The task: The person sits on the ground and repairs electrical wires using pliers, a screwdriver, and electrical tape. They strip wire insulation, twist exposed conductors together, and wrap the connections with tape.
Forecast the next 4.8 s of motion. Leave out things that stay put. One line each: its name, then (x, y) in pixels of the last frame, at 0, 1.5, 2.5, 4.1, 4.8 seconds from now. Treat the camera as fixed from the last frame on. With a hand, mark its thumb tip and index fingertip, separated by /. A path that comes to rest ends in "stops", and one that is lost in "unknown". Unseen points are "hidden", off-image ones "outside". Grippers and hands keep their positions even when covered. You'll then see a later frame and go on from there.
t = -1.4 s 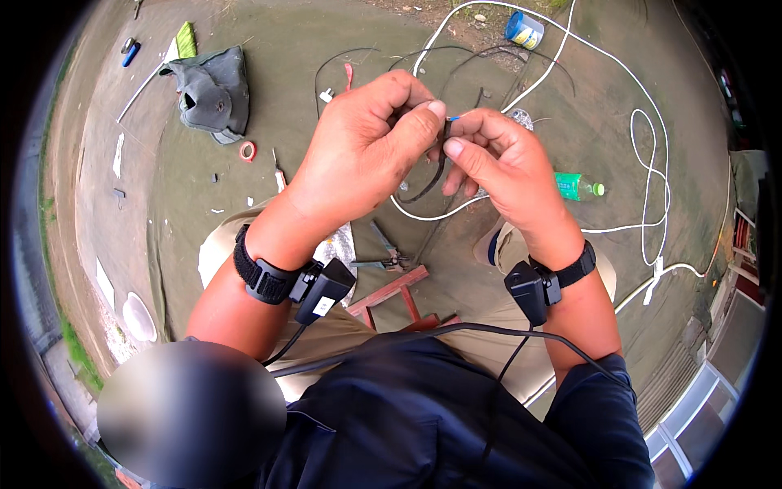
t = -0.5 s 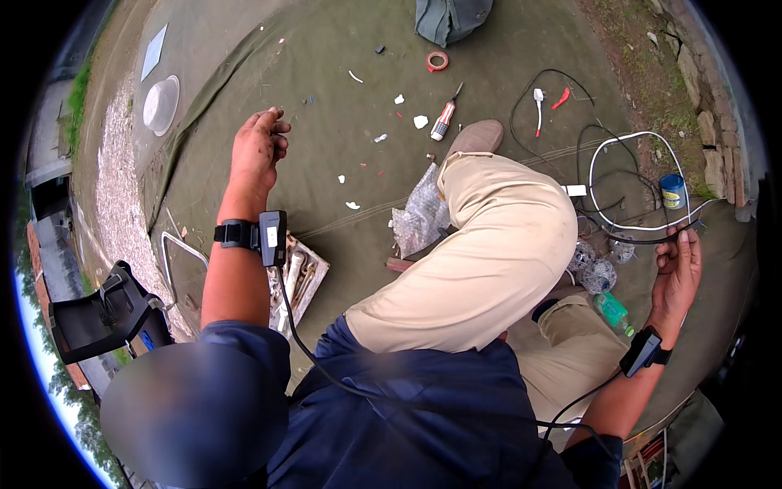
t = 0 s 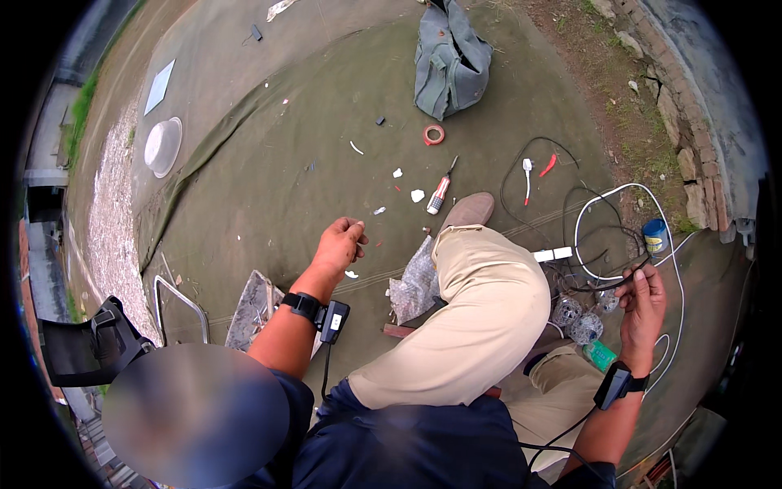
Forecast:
black electrical cable: (608, 286) (594, 300) (591, 294) (572, 273) (570, 271)
grey canvas tool bag: (450, 61) (362, 192) (366, 176) (371, 190) (364, 188)
left hand: (362, 222)/(363, 227) (354, 290)/(338, 296) (378, 184)/(360, 174) (373, 229)/(364, 219) (338, 202)/(341, 200)
right hand: (641, 272)/(636, 270) (627, 287)/(622, 284) (620, 279)/(616, 275) (596, 256)/(591, 252) (589, 255)/(586, 252)

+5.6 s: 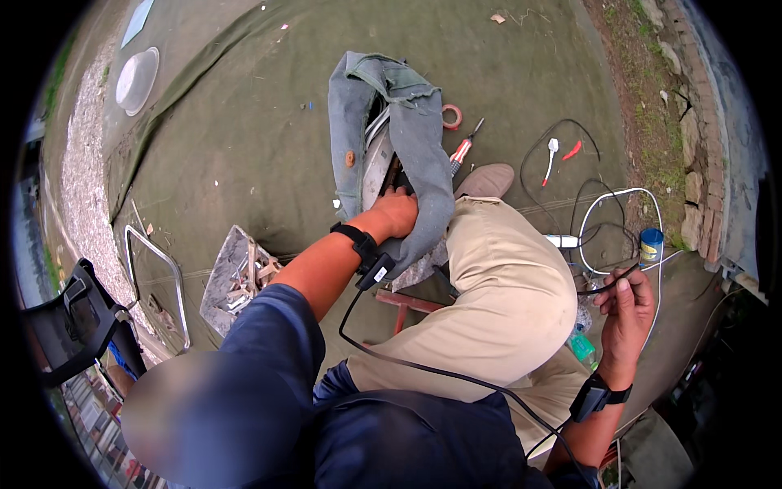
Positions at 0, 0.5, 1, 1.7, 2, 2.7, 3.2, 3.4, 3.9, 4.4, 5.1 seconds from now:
black electrical cable: (601, 290) (599, 283) (599, 288) (607, 274) (611, 269) (615, 253) (611, 256) (609, 258) (612, 260) (608, 257) (611, 326)
grey canvas tool bag: (391, 149) (381, 143) (383, 139) (382, 133) (387, 129) hidden hidden hidden (380, 135) (384, 131) (442, 145)
left hand: (402, 215)/(407, 200) (393, 194)/(387, 175) (398, 189)/(402, 173) (406, 172)/(401, 152) (411, 170)/(405, 149) unknown

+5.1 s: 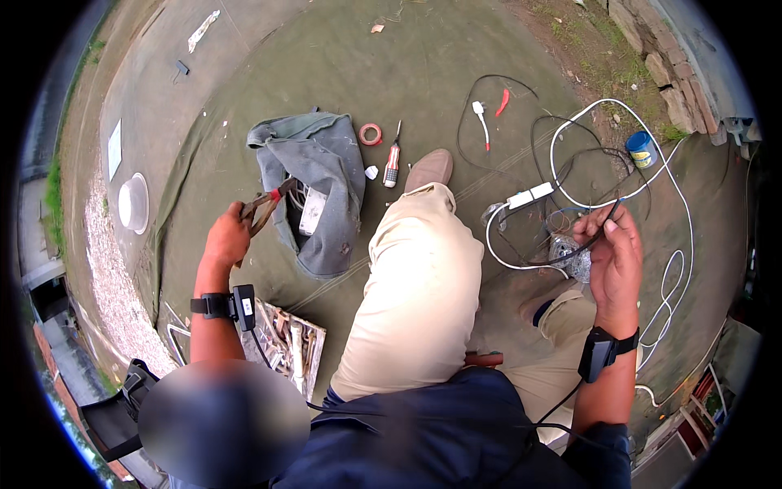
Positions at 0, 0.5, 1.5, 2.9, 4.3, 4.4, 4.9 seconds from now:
black electrical cable: (574, 253) (634, 290) (636, 290) (640, 278) (650, 274) stops
yellow-handled pliers: (254, 215) (544, 181) (627, 217) (629, 192) (625, 224) (626, 224) (615, 227)
pliers with red-collared handles: (271, 198) (611, 115) (657, 256) (657, 248) (665, 244) stops
left hand: (245, 219)/(245, 213) (556, 148)/(555, 131) (626, 234)/(623, 211) (608, 253)/(620, 218) (588, 235)/(618, 203) (589, 234)/(619, 203) (591, 242)/(594, 221)
right hand: (611, 221)/(601, 221) (674, 256)/(668, 234) (672, 248)/(661, 246) (669, 256)/(651, 233) (671, 251)/(662, 228) stops

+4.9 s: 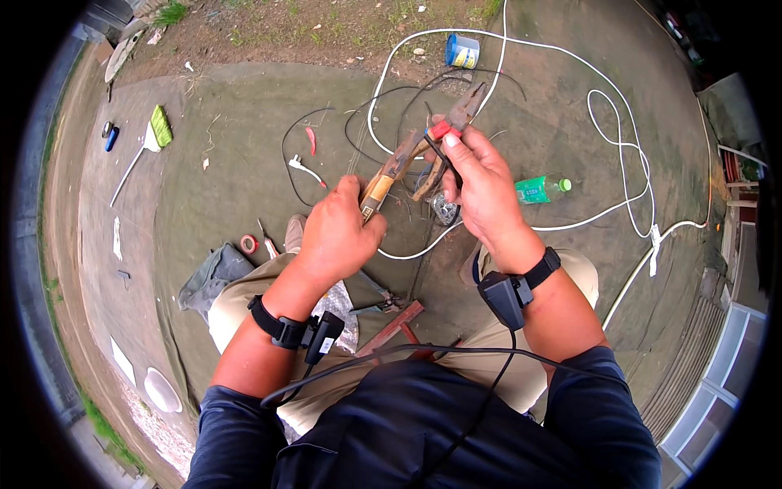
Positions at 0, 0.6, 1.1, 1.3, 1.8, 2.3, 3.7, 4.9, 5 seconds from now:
black electrical cable: (456, 177) (408, 154) (404, 146) (401, 151) (402, 156) (411, 162) (421, 170) (357, 110) (355, 105)
yellow-handled pliers: (387, 176) (348, 165) (346, 158) (346, 159) (344, 164) (354, 168) (362, 173) (219, 195) (220, 193)
pliers with red-collared handles: (446, 134) (500, 126) (485, 121) (487, 122) (449, 148) (448, 151) (456, 150) (571, 131) (566, 133)
left hand: (366, 214)/(360, 192) (334, 201)/(332, 186) (337, 200)/(330, 181) (326, 199)/(323, 180) (327, 200)/(318, 178) (334, 203)/(326, 180) (335, 210)/(334, 186) (212, 221)/(214, 203) (214, 221)/(215, 203)
right hand: (453, 134)/(435, 124) (518, 105)/(490, 101) (470, 138)/(452, 109) (475, 161)/(451, 118) (467, 177)/(443, 151) (467, 172)/(450, 129) (452, 163)/(473, 154) (552, 132)/(570, 137) (545, 134)/(563, 139)

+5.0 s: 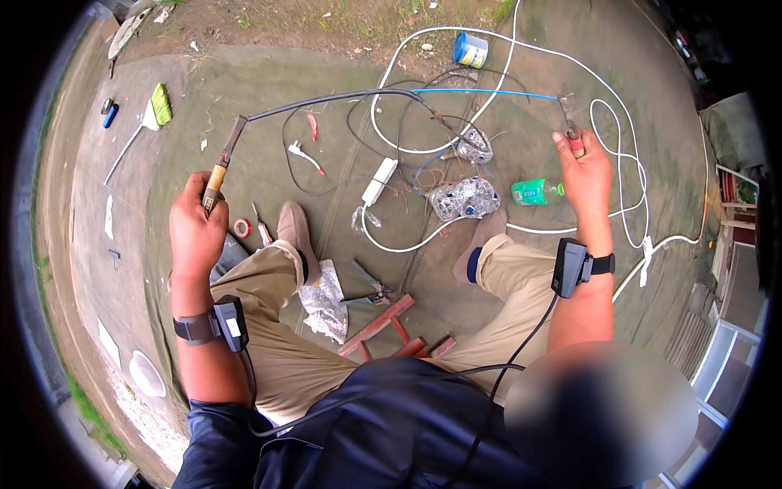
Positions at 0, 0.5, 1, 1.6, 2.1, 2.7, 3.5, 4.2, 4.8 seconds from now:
black electrical cable: (367, 92) (313, 96) (312, 99) (297, 125) (286, 126) (369, 137) (449, 206) (438, 189) (481, 132)
yellow-handled pliers: (220, 171) (200, 139) (196, 135) (216, 132) (223, 134) (310, 157) (356, 186) (369, 187) (370, 194)
pliers with red-collared handles: (573, 138) (480, 163) (453, 174) (419, 217) (409, 242) (413, 265) stops
left hand: (211, 200)/(214, 182) (221, 172)/(227, 155) (224, 162)/(230, 147) (240, 159)/(248, 146) (249, 161)/(256, 149) (302, 200)/(310, 185) (332, 219)/(339, 194) (350, 232)/(356, 225) (351, 231)/(349, 219)
right hand: (551, 137)/(567, 144) (473, 169)/(469, 163) (457, 192)/(452, 174) (415, 232)/(419, 217) (405, 251)/(406, 244) (422, 216)/(426, 207) (426, 167)/(423, 164) (419, 155)/(424, 143) (548, 81)/(536, 82)

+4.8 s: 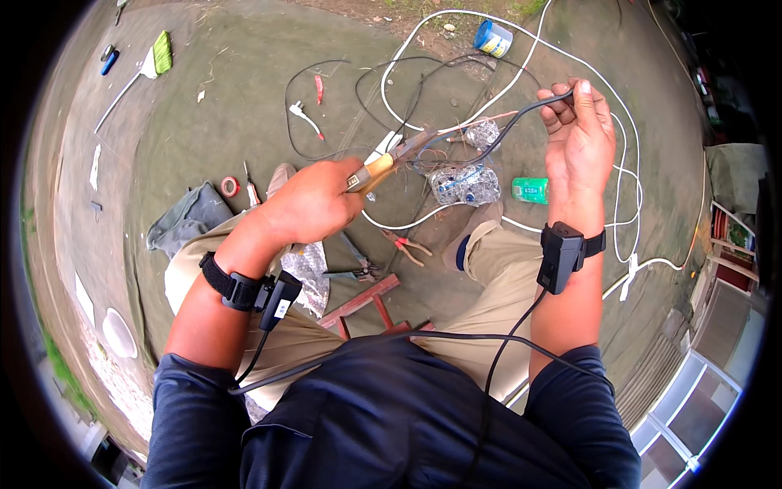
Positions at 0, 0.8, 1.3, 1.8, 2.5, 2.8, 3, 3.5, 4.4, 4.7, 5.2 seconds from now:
black electrical cable: (513, 120) (540, 134) (540, 135) (542, 146) (461, 142) (441, 139) (396, 108) (394, 96) (393, 111) (408, 124) (474, 88)
yellow-handled pliers: (384, 164) (356, 183) (361, 193) (338, 222) (378, 212) stops
left hand: (356, 201)/(354, 189) (328, 213)/(340, 192) (336, 221)/(336, 203) (322, 235)/(323, 225) (388, 178)/(388, 169) (425, 184)/(420, 176) (413, 138)/(407, 143) (396, 99)/(399, 101) (421, 136)/(431, 134) (423, 153)/(426, 155) (450, 113)/(451, 145)
right hand: (586, 85)/(573, 84) (633, 101)/(624, 100) (627, 97)/(619, 98) (606, 84)/(598, 85) (491, 88)/(487, 87) (478, 83)/(470, 84) (446, 114)/(444, 102) (421, 140)/(428, 122) (425, 131)/(428, 125) (425, 134)/(436, 121) (472, 91)/(453, 101)

